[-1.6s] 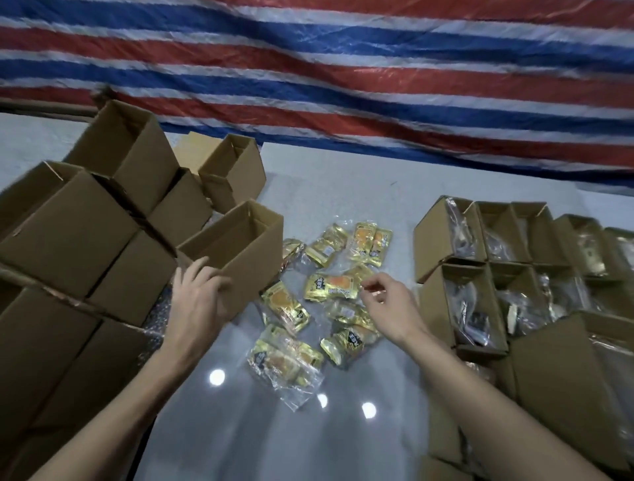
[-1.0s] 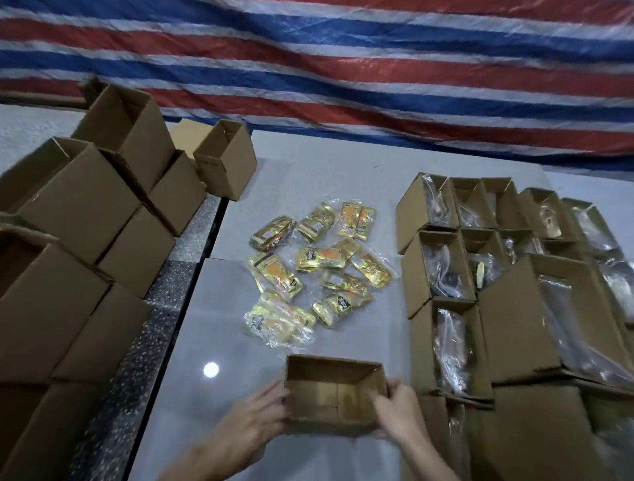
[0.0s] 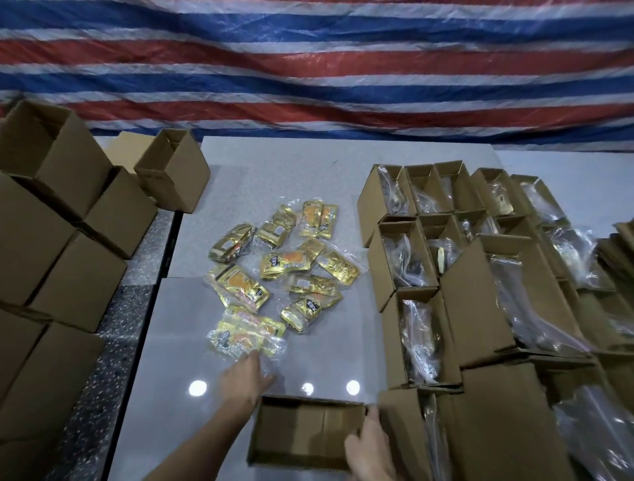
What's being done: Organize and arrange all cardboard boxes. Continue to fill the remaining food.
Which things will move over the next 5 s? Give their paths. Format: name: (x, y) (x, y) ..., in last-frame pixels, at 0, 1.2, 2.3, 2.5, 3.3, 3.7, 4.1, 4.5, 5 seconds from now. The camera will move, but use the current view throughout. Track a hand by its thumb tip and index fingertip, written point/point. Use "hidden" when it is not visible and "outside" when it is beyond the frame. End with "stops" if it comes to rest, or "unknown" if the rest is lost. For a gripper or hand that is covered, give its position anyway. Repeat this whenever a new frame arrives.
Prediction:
small open cardboard box: (306, 432) (305, 433) (299, 447) (297, 449) (299, 464) (299, 473) (295, 463) (298, 455) (286, 444)
clear bag of gold snack packets: (248, 335) (244, 378) (233, 418) (252, 425) (302, 439) (300, 463) (301, 437) (296, 417) (300, 420)
left hand: (274, 371)/(260, 366) (220, 377)/(222, 369) (184, 433)/(220, 422) (195, 446)/(235, 439) (289, 424)/(303, 459) (289, 422)/(299, 463) (299, 413)/(294, 453) (267, 444)/(272, 454) (261, 440)/(264, 436)
right hand: (355, 438)/(361, 403) (355, 436)/(353, 416) (351, 439)/(348, 418) (348, 441)/(343, 424) (331, 425)/(331, 430) (339, 439)/(333, 439) (331, 425)/(329, 424) stops

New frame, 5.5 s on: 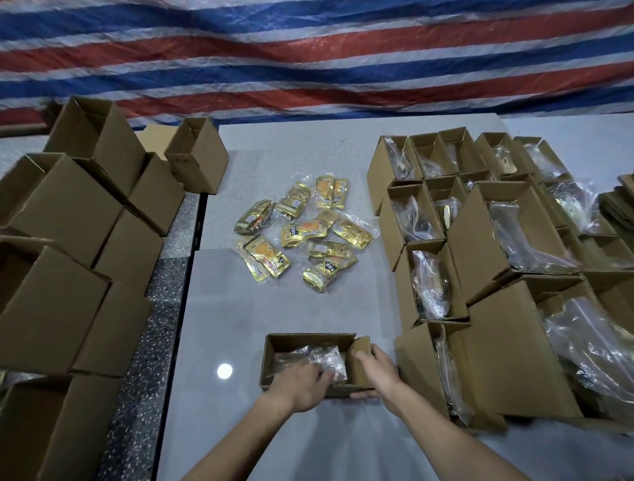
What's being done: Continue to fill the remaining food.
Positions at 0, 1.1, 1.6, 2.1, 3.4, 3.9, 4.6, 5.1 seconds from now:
small open cardboard box: (313, 364) (325, 325) (323, 330) (323, 328) (324, 356) (323, 361) (327, 366) (327, 360)
clear bag of gold snack packets: (262, 257) (266, 244) (267, 246) (262, 248) (295, 282) (329, 317) (332, 359) (331, 362)
left hand: (333, 368)/(325, 378) (277, 266)/(273, 272) (279, 267)/(275, 272) (266, 261)/(269, 266) (288, 266)/(299, 267) (316, 280)/(327, 295) (324, 328)/(318, 348) (319, 343)/(313, 358)
right hand: (351, 350)/(351, 352) (363, 311)/(364, 309) (362, 312)/(362, 311) (360, 312)/(358, 312) (371, 351)/(359, 352) (355, 346)/(355, 351) (356, 347)/(358, 351) (369, 358)/(354, 350)

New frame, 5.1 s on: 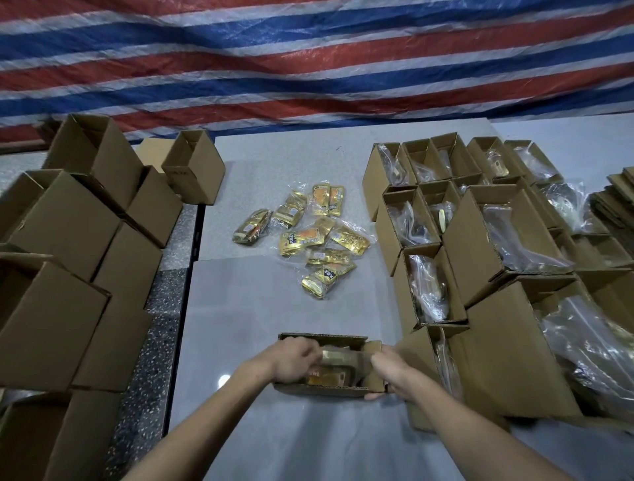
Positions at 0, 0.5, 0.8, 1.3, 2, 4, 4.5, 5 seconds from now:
small open cardboard box: (328, 367) (329, 362) (327, 363) (324, 363) (325, 365) (401, 377) (387, 371) (389, 371)
clear bag of gold snack packets: (332, 369) (341, 364) (336, 363) (331, 360) (334, 363) (401, 376) (391, 371) (391, 366)
left hand: (319, 351)/(314, 365) (315, 363)/(317, 352) (334, 358)/(327, 349) (342, 367)/(330, 355) (337, 361)/(332, 365) (396, 400)/(401, 355) (352, 366)/(356, 358) (256, 357)/(255, 345)
right hand: (370, 364)/(355, 356) (375, 364)/(363, 356) (365, 357)/(358, 357) (367, 360)/(370, 353) (368, 362)/(362, 361) (405, 424)/(393, 429) unknown

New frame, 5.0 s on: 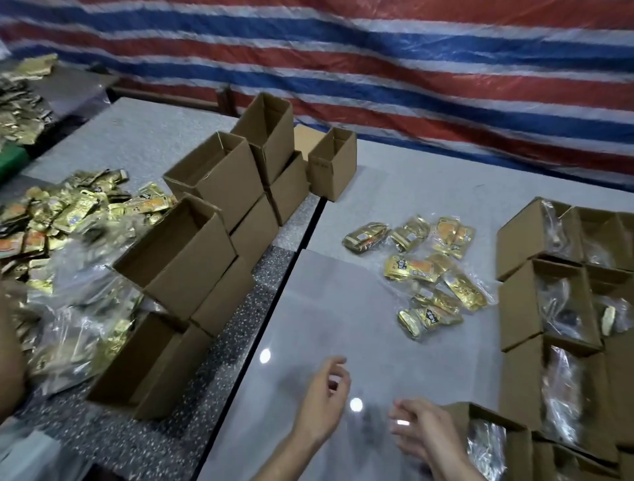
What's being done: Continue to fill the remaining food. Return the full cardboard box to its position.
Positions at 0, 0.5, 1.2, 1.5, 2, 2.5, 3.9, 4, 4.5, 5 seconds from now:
small open cardboard box: (176, 256) (181, 250) (182, 248) (322, 313) (383, 402) (398, 386) (399, 400) (398, 399) (385, 398) (383, 401)
clear bag of gold snack packets: (425, 318) (425, 318) (425, 318) (425, 318) (425, 318) (425, 318) (422, 319) (422, 319) (391, 344) (387, 351)
left hand: (346, 377)/(350, 364) (191, 276)/(169, 248) (189, 279)/(175, 268) (299, 361)/(303, 359) (351, 437)/(365, 430) (382, 401)/(388, 389) (424, 323)/(413, 333) (418, 325)/(413, 333) (361, 355)/(367, 351) (381, 332)/(374, 331)
right hand: (397, 412)/(390, 415) (400, 382)/(391, 381) (432, 392)/(420, 391) (451, 375)/(431, 378) (422, 412)/(433, 391) (448, 415)/(446, 384) (442, 422)/(437, 385) stops

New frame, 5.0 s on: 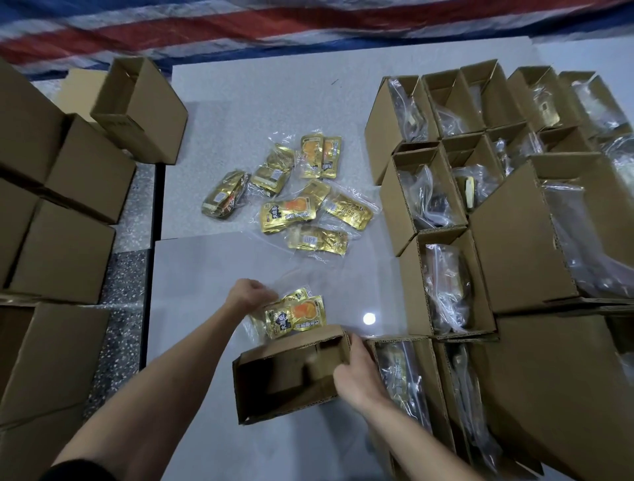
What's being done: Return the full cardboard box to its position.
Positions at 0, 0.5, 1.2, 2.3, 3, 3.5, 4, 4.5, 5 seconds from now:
small open cardboard box: (291, 374) (293, 373) (291, 370) (289, 375) (291, 383) (289, 365) (285, 362) (280, 362) (279, 363)
clear bag of gold snack packets: (288, 313) (293, 303) (298, 332) (295, 372) (297, 371) (309, 355) (296, 349) (298, 339) (291, 349)
left hand: (276, 296)/(267, 300) (281, 284)/(273, 300) (273, 320)/(283, 309) (294, 366)/(296, 364) (290, 352)/(286, 367) (290, 363)/(283, 370) (300, 367)/(291, 365) (295, 348)/(291, 349) (301, 354)/(294, 364)
right hand: (344, 372)/(339, 331) (345, 377)/(340, 334) (338, 369)/(333, 346) (337, 363)/(326, 345) (339, 365)/(327, 343) (332, 361)/(326, 335) (328, 359)/(327, 336) stops

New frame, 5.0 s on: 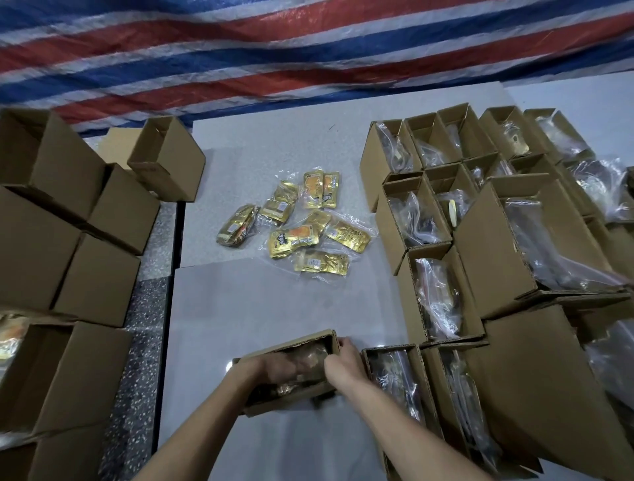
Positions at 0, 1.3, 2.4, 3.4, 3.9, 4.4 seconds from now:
small open cardboard box: (287, 372) (287, 359) (286, 384) (288, 390) (292, 385) (290, 385)
clear bag of gold snack packets: (294, 239) (296, 251) (261, 298) (284, 385) (289, 396) (295, 384)
left hand: (308, 364)/(302, 375) (286, 285)/(285, 282) (245, 270)/(248, 284) (250, 341)/(267, 354) (265, 378)/(270, 389) (265, 371)/(264, 379)
right hand: (330, 366)/(328, 346) (323, 356)/(325, 335) (315, 382)/(331, 360) (322, 374)/(327, 361) (325, 369)/(339, 356) (330, 378)/(329, 360)

